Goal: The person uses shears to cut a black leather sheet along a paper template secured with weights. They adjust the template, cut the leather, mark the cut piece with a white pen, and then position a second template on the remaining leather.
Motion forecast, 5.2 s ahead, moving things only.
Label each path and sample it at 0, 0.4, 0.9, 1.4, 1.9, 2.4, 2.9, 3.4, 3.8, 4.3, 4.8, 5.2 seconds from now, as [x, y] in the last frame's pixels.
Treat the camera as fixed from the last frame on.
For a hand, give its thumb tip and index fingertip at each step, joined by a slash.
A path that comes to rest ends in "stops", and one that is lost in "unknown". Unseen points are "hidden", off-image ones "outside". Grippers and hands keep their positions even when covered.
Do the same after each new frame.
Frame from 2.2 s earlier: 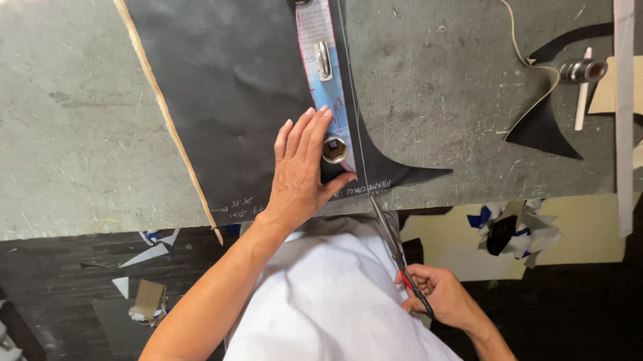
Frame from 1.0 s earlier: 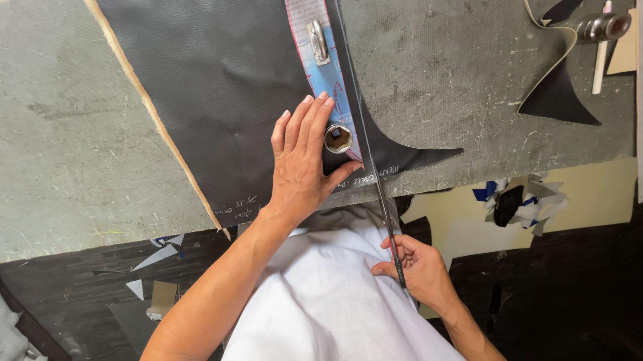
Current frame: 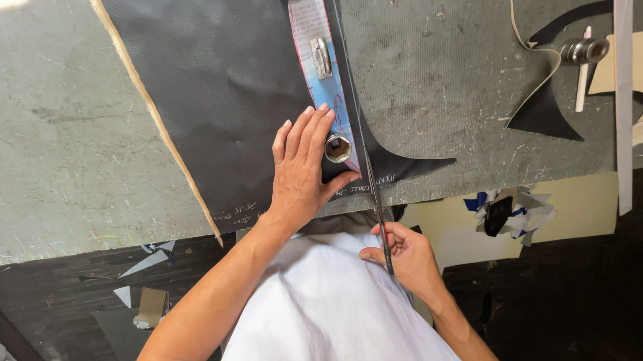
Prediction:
red and black handled shears: [379, 209] [377, 199] [377, 190] [379, 188] [375, 179] [374, 172] [374, 169] [374, 160] [375, 153] [373, 139] [369, 125] [367, 117]
steel padlock: [320, 57] [320, 57] [320, 57] [320, 57] [320, 57] [320, 57] [322, 68] [309, 73] [307, 74] stops
left hand: [358, 176]/[327, 115] [358, 177]/[329, 116] [358, 177]/[335, 123] [358, 178]/[335, 127] [359, 183]/[335, 127] [343, 163]/[309, 94] [334, 103]/[329, 44] [334, 99]/[321, 52] [334, 102]/[321, 53] [333, 102]/[319, 56] stops
right hand: [362, 253]/[372, 235] [359, 244]/[371, 225] [360, 238]/[372, 218] [362, 233]/[373, 213] [357, 224]/[370, 206] [355, 219]/[366, 199] [352, 214]/[364, 194] [355, 206]/[364, 186] [354, 198]/[365, 179] [353, 186]/[363, 170] [350, 174]/[359, 156] [346, 166]/[356, 149]

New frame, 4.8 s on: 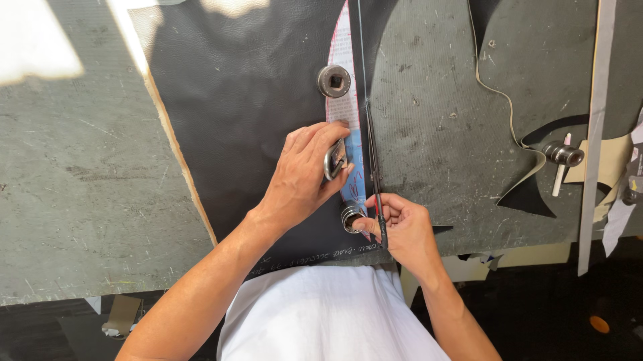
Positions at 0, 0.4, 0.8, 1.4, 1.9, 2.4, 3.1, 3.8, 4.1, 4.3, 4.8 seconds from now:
red and black handled shears: [376, 179] [375, 173] [375, 168] [374, 149] [374, 137] [372, 119] [371, 90] [371, 76] [439, 90] [479, 134] [463, 172]
steel padlock: [336, 159] [335, 159] [335, 160] [335, 162] [335, 162] [333, 165] [333, 165] [333, 164] [342, 158] [361, 148] [374, 118]
long black leather offcut: hidden hidden hidden hidden hidden hidden hidden hidden [444, 64] [487, 82] [487, 82]
left hand: [350, 169]/[346, 132] [349, 171]/[345, 132] [348, 171]/[344, 132] [351, 172]/[347, 134] [351, 174]/[347, 135] [349, 173]/[347, 135] [351, 173]/[346, 132] [349, 172]/[346, 133] [349, 169]/[348, 129] [359, 160]/[357, 120] [369, 139]/[365, 96]
right hand: [356, 223]/[364, 205] [354, 217]/[362, 200] [353, 211]/[362, 195] [351, 191]/[361, 176] [351, 180]/[360, 166] [349, 165]/[357, 150] [349, 136]/[357, 125] [348, 124]/[357, 116] [405, 127]/[416, 125] [442, 168]/[467, 163] [428, 207]/[465, 190]

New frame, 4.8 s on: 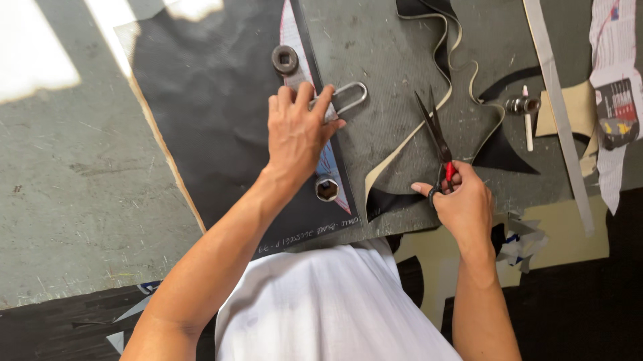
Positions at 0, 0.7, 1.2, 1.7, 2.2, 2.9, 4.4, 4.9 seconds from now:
red and black handled shears: [443, 150] [433, 191] [422, 236] [426, 225] [426, 228] [447, 170] [427, 91] [324, 83]
black leather sheet: [241, 125] [250, 146] [267, 162] stops
left hand: [341, 126]/[329, 85] [334, 213]/[326, 204] [346, 219]/[342, 199] [348, 218]/[343, 202] [348, 218]/[342, 201] [347, 217]/[342, 200] [269, 63]/[273, 42] [285, 23]/[293, 6]
right hand: [415, 189]/[449, 169] [417, 227]/[441, 198] [448, 279]/[437, 255] [451, 268]/[440, 242] [449, 269]/[440, 244] [455, 216]/[465, 179] [412, 133]/[435, 102] [337, 117]/[326, 135]

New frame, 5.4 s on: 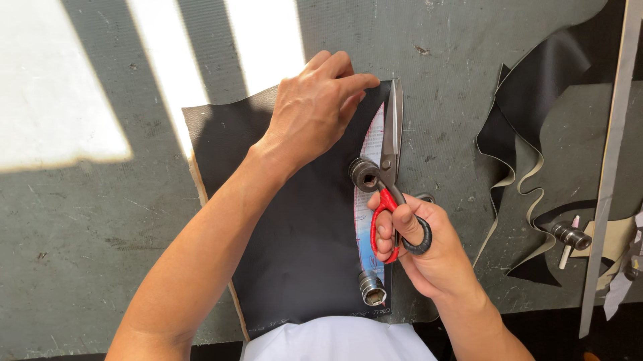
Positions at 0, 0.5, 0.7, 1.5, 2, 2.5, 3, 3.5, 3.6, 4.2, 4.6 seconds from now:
red and black handled shears: [389, 170] [385, 170] [380, 172] [456, 175] [460, 157] [475, 185] stops
steel padlock: [422, 199] [422, 199] [422, 199] [422, 199] [422, 199] [422, 199] [422, 199] [422, 199] [422, 199] [384, 213] [384, 213]
dark socket with square hole: [365, 174] [365, 174] [365, 174] [365, 174] [365, 174] [365, 174] [361, 164] [436, 126] stops
left hand: [358, 95]/[372, 83] [358, 96]/[373, 82] [357, 96]/[372, 82] [362, 96]/[371, 79] [366, 127]/[370, 78] [368, 124]/[377, 100] [370, 121]/[383, 75] [375, 122]/[384, 95] [375, 120]/[376, 101] [376, 115]/[367, 104] [376, 116]/[368, 103]
right hand: [408, 210]/[371, 206] [410, 207]/[366, 205] [404, 211]/[361, 209] [431, 220]/[454, 192] [420, 203]/[450, 166] [386, 230]/[390, 186] [346, 182]/[365, 143] [424, 151]/[451, 117] [409, 187]/[432, 151] [383, 220]/[376, 191] [383, 220]/[377, 192]

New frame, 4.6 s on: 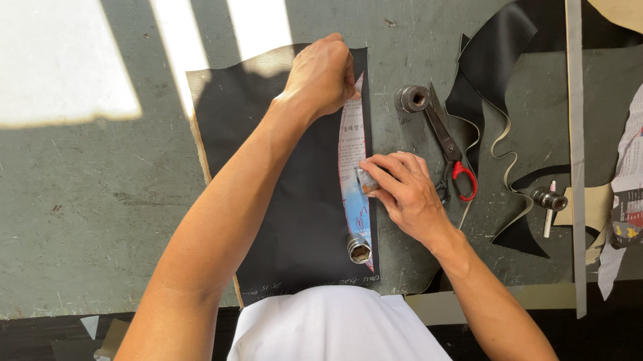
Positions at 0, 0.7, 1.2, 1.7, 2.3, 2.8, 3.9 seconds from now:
steel padlock: [369, 179] [368, 180] [369, 179] [369, 179] [383, 176] stops
dark socket with square hole: [413, 98] [413, 98] [413, 98] [413, 98] [413, 100] [375, 89] [374, 83]
left hand: [361, 96]/[352, 84] [361, 94]/[351, 83] [362, 95]/[351, 84] [363, 95]/[353, 83] [364, 95]/[357, 69] [366, 95]/[364, 68] [327, 196]/[346, 159]
right hand: [371, 194]/[363, 163] [371, 193]/[363, 164] [370, 194]/[363, 162] [371, 194]/[363, 162] [403, 121]/[426, 79] [370, 105]/[379, 69] [379, 227]/[363, 204]

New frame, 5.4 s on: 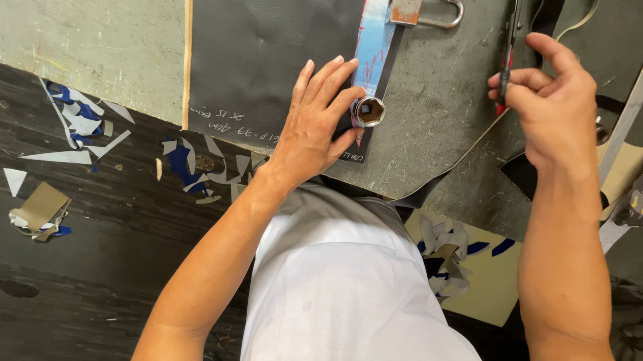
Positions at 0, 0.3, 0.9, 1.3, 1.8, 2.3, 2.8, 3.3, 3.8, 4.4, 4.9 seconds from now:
red and black handled shears: [509, 45] [464, 147] [399, 217] stops
black leather sheet: [276, 65] [276, 65] [276, 65] [276, 65] [276, 65] [276, 65] [276, 65] [276, 65] [276, 65] [269, 89] [268, 89]
left hand: [358, 133]/[363, 91] [349, 143]/[345, 100] [334, 164]/[354, 141] [333, 167]/[355, 140] [336, 167]/[356, 141] [340, 165]/[356, 140] [339, 166]/[357, 140] [339, 165]/[357, 140] [339, 166]/[357, 140] [349, 160]/[340, 148] [349, 161]/[338, 160]
right hand: [508, 85]/[528, 38] [445, 209]/[445, 174] [407, 274]/[404, 244] [409, 268]/[408, 238] [412, 267]/[411, 238] [413, 266]/[412, 235] [418, 266]/[413, 236] [414, 262]/[414, 232] [409, 262]/[413, 235] stops

